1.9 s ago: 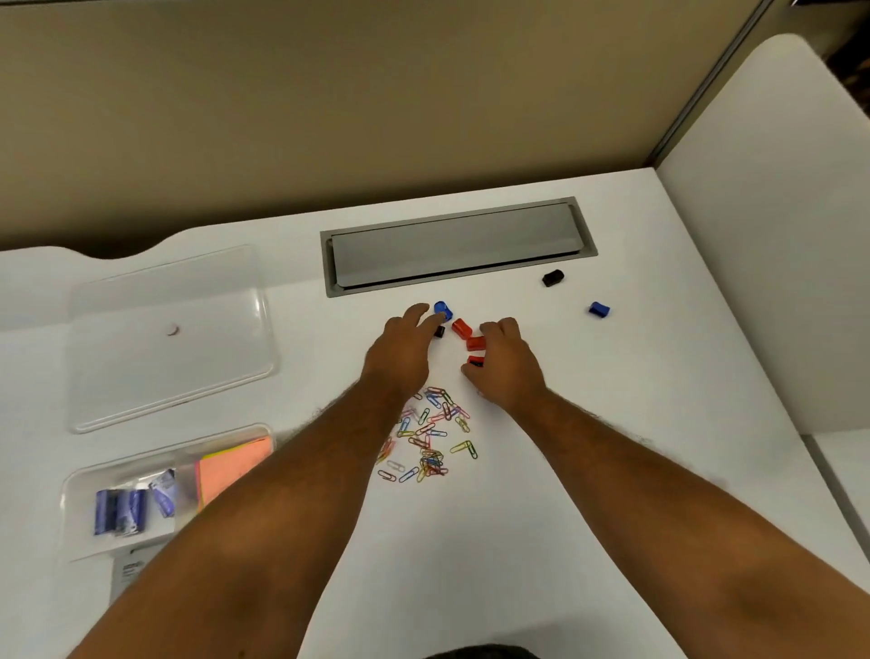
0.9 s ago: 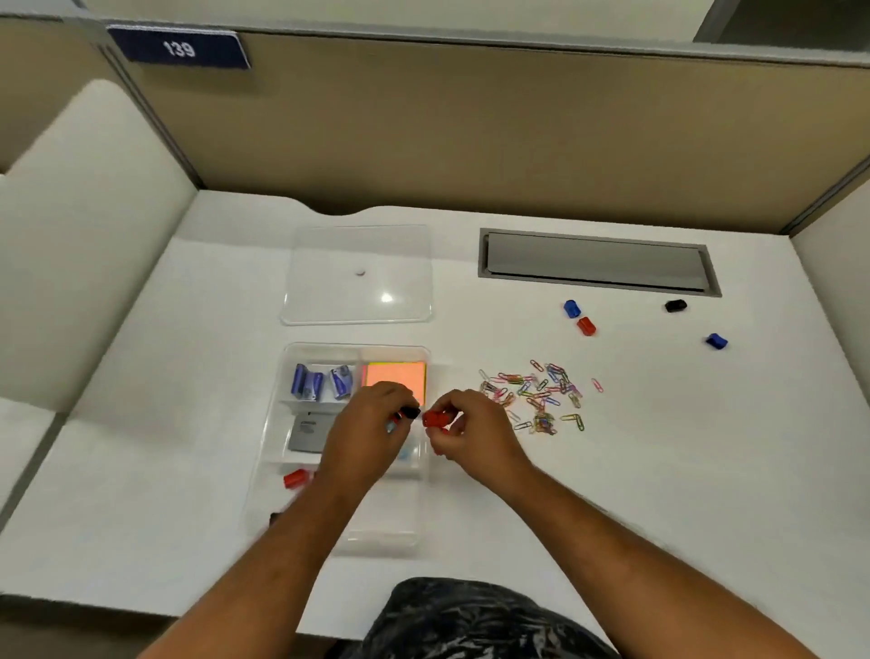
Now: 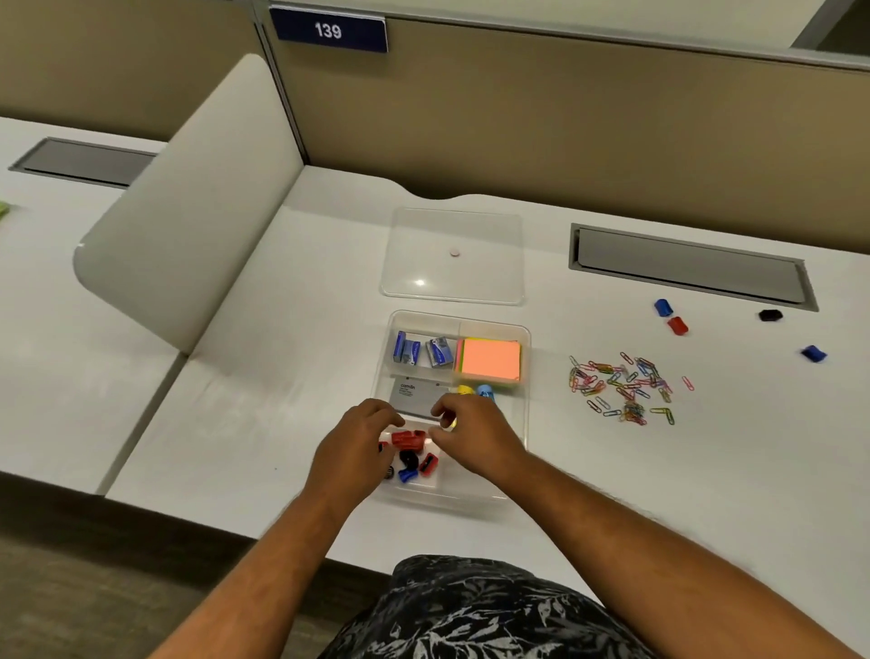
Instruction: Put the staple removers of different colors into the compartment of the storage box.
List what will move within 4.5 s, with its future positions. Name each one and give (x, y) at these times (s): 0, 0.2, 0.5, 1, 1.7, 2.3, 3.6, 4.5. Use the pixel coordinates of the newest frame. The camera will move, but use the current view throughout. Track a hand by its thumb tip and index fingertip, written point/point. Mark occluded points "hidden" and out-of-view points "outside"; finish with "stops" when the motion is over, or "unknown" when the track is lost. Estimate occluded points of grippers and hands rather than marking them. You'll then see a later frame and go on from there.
blue staple remover: (663, 307) (663, 307) (663, 307) (663, 307) (650, 329) (485, 413) hidden hidden
red staple remover: (677, 326) (677, 326) (677, 326) (677, 326) (671, 341) (520, 410) hidden hidden
left hand: (396, 444)/(405, 421) (438, 426)/(444, 392) (547, 398)/(554, 366) (662, 321)/(673, 295) (651, 325)/(660, 318) (493, 424)/(494, 407) (682, 386)/(686, 362) (780, 326)/(791, 316)
right hand: (436, 429)/(435, 414) (485, 414)/(481, 405) (580, 391)/(579, 382) (689, 337)/(703, 329) (672, 336)/(679, 336) (523, 415)/(526, 406) (719, 401)/(725, 388) (800, 354)/(816, 344)

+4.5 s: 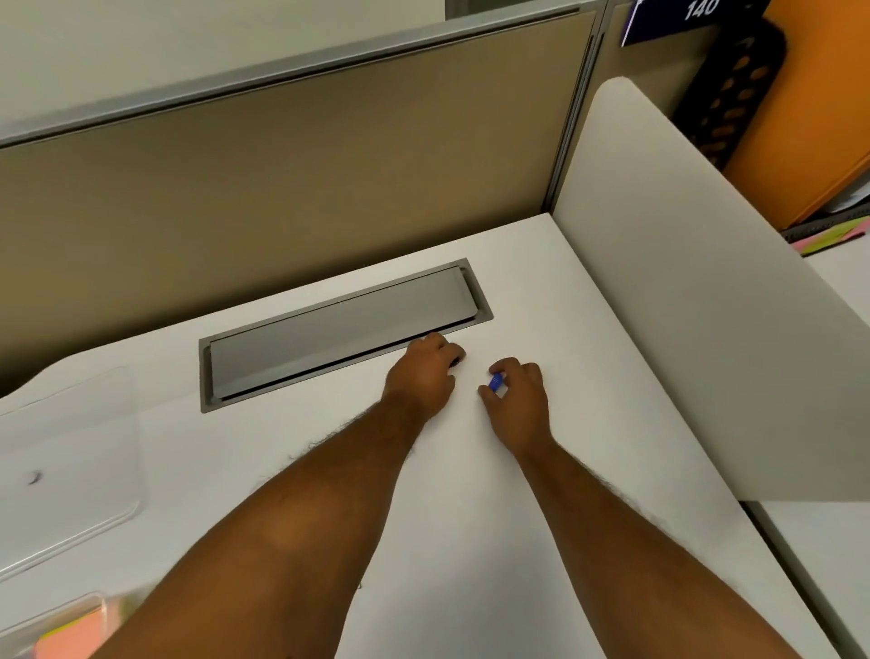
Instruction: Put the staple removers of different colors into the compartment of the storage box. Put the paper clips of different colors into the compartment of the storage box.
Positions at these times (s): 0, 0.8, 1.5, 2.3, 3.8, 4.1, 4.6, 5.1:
black staple remover: (454, 360) (303, 557) outside stops
blue staple remover: (496, 383) (317, 564) outside hidden hidden hidden hidden hidden
colorful paper clips: (255, 602) (255, 602) (255, 602) (255, 602) (271, 593) outside outside outside
left hand: (449, 371)/(459, 349) (293, 587)/(294, 565) outside outside (246, 622)/(252, 602) outside outside outside
right hand: (483, 390)/(495, 369) (308, 581)/(311, 553) outside outside (306, 594)/(308, 584) outside outside outside

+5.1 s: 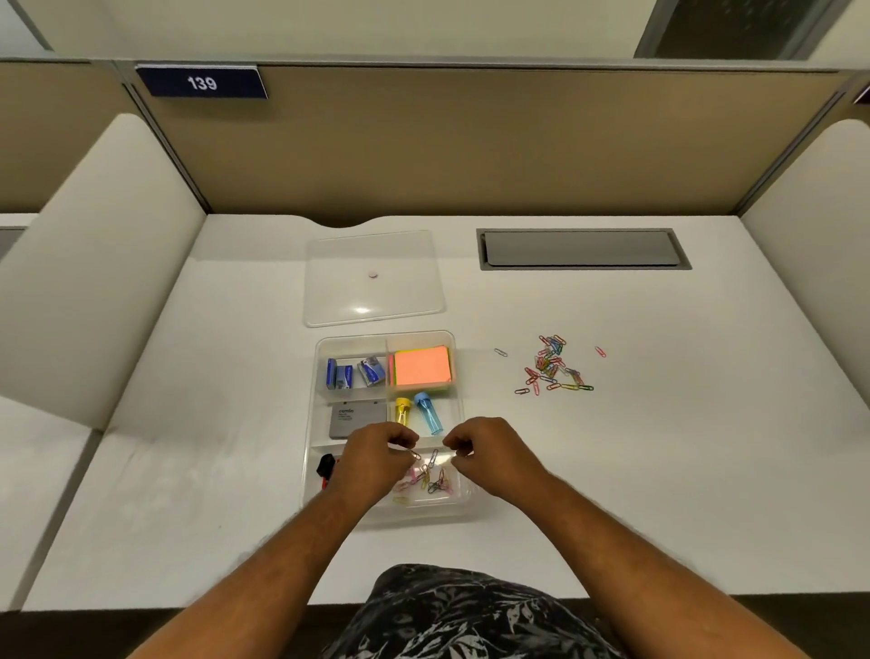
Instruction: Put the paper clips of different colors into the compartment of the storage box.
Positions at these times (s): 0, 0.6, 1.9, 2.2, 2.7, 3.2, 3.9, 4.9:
colorful paper clips: (427, 476) (427, 476) (558, 360) (558, 362) (459, 418) (429, 464) (555, 366) (570, 353)
left hand: (415, 456)/(419, 439) (516, 406)/(523, 383) (539, 368)/(547, 367) (533, 375)/(538, 369) (445, 427)/(447, 416) (418, 459)/(415, 439) (507, 430)/(521, 409) (551, 392)/(548, 337)
right hand: (458, 456)/(448, 441) (551, 408)/(549, 385) (572, 370)/(567, 373) (572, 375)/(568, 369) (479, 430)/(477, 425) (446, 462)/(440, 450) (562, 435)/(551, 422) (578, 386)/(576, 375)

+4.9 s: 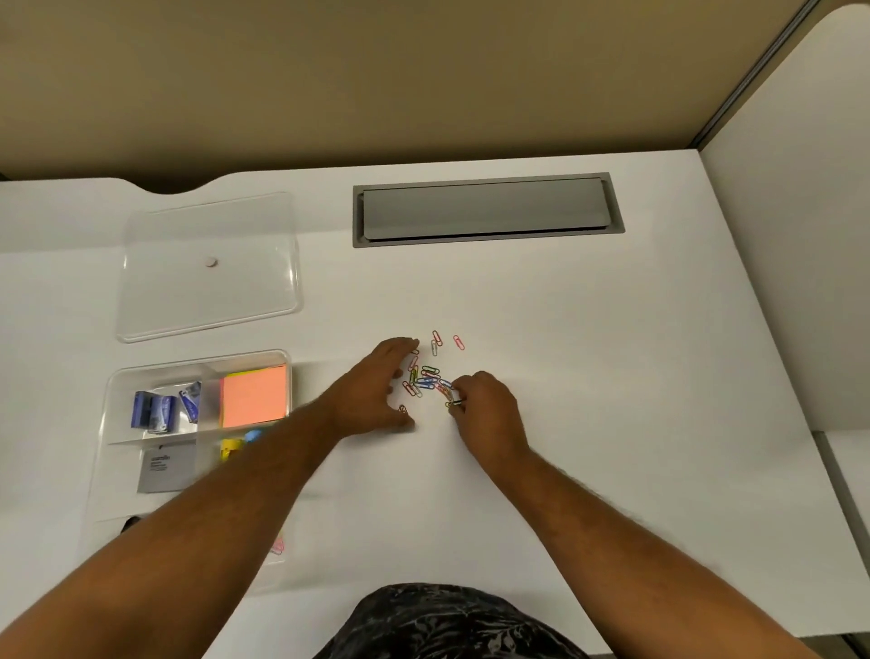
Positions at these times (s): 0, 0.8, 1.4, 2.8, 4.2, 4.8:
colorful paper clips: (428, 380) (431, 373) (414, 397) (213, 556) (408, 381) (404, 380)
left hand: (412, 422)/(417, 347) (422, 377)/(423, 383) (397, 402)/(402, 398) (213, 541)/(222, 525) (406, 393)/(411, 383) (385, 393)/(386, 398)
right hand: (455, 406)/(456, 390) (449, 381)/(445, 385) (433, 404)/(430, 403) (258, 538)/(252, 525) (418, 385)/(421, 392) (419, 397)/(418, 397)

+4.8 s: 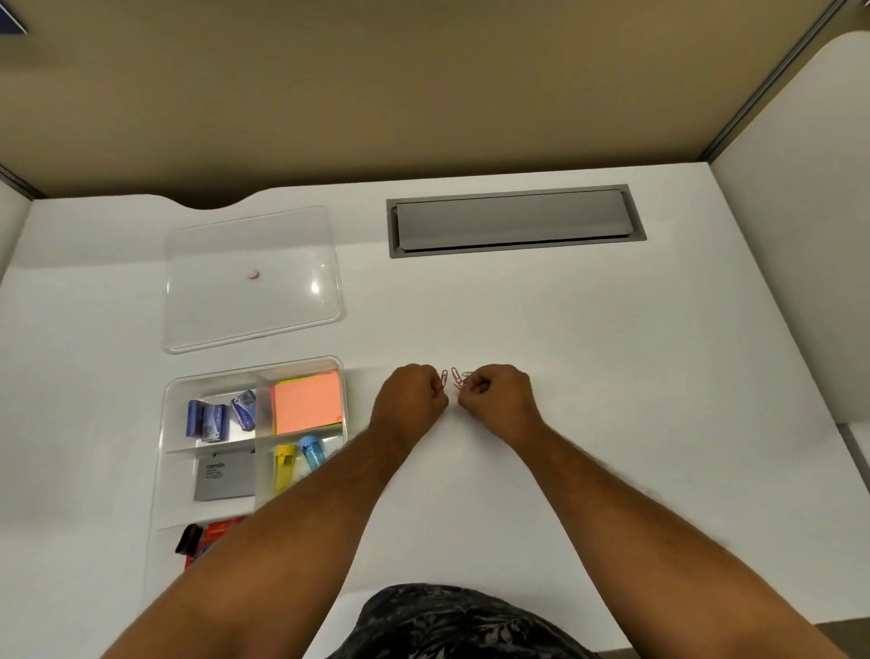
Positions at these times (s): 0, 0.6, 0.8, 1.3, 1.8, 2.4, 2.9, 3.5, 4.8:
colorful paper clips: (454, 383) (329, 521) (303, 545) (306, 564) (306, 564) (449, 384) (451, 379) (456, 385) (308, 535)
left hand: (435, 396)/(435, 401) (311, 511)/(319, 510) (286, 539)/(292, 531) (301, 539)/(302, 520) (400, 460)/(421, 435) (448, 397)/(448, 365) (444, 376)/(439, 385) (444, 392)/(442, 398) (277, 573)/(277, 553)
right hand: (468, 399)/(467, 399) (359, 523)/(359, 521) (332, 546)/(324, 544) (353, 515)/(341, 503) (485, 432)/(468, 419) (466, 392)/(452, 366) (470, 387)/(463, 387) (468, 394)/(466, 391) (320, 552)/(302, 545)

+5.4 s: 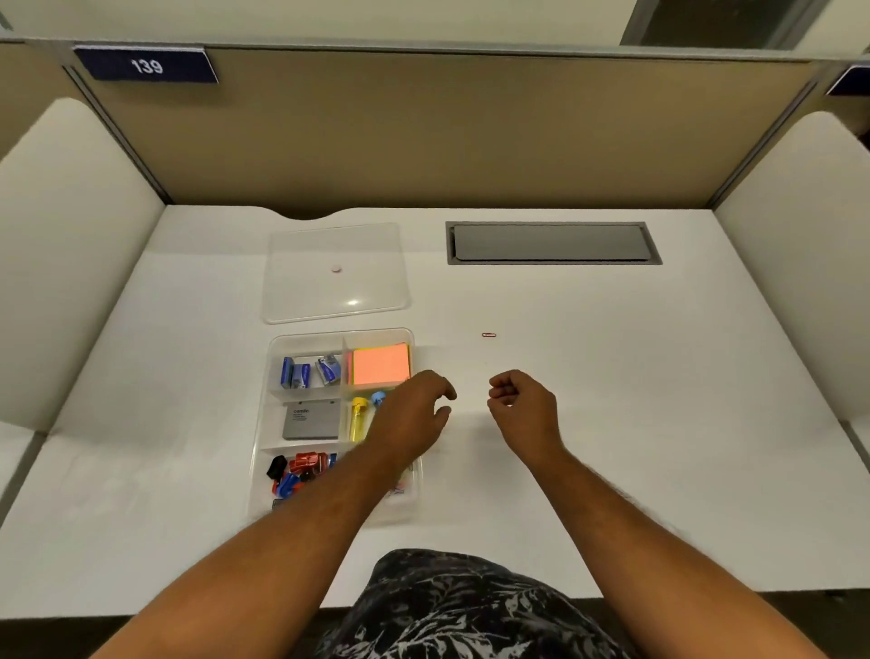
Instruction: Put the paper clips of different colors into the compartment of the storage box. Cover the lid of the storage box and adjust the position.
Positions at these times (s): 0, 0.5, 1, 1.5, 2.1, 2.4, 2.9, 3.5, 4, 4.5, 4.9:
clear plastic lid: (336, 272) (336, 272) (336, 272) (336, 272) (336, 272) (336, 272) (336, 272) (335, 270) (335, 264) (336, 229) (348, 389)
red paper clip: (488, 334) (488, 334) (495, 342) (465, 344) hidden hidden hidden hidden hidden hidden hidden
pink paper clip: (513, 378) (513, 378) (502, 373) (492, 367) (386, 454) hidden hidden hidden hidden hidden hidden
left hand: (446, 408)/(452, 397) (478, 342)/(486, 333) (491, 336)/(485, 336) (462, 351)/(468, 351) (362, 455)/(364, 454) (352, 462)/(354, 457) (316, 393)/(318, 387) (294, 302)/(287, 290) (256, 268)/(264, 269) (246, 268)/(259, 256) (276, 469)/(285, 447)
right hand: (501, 406)/(491, 391) (512, 382)/(513, 376) (514, 378)/(513, 375) (495, 378)/(489, 373) (391, 461)/(385, 456) (388, 476)/(379, 467) (393, 411)/(389, 403) (381, 296)/(394, 283) (382, 304)/(400, 290) (407, 245)/(384, 272) (396, 400)/(404, 391)

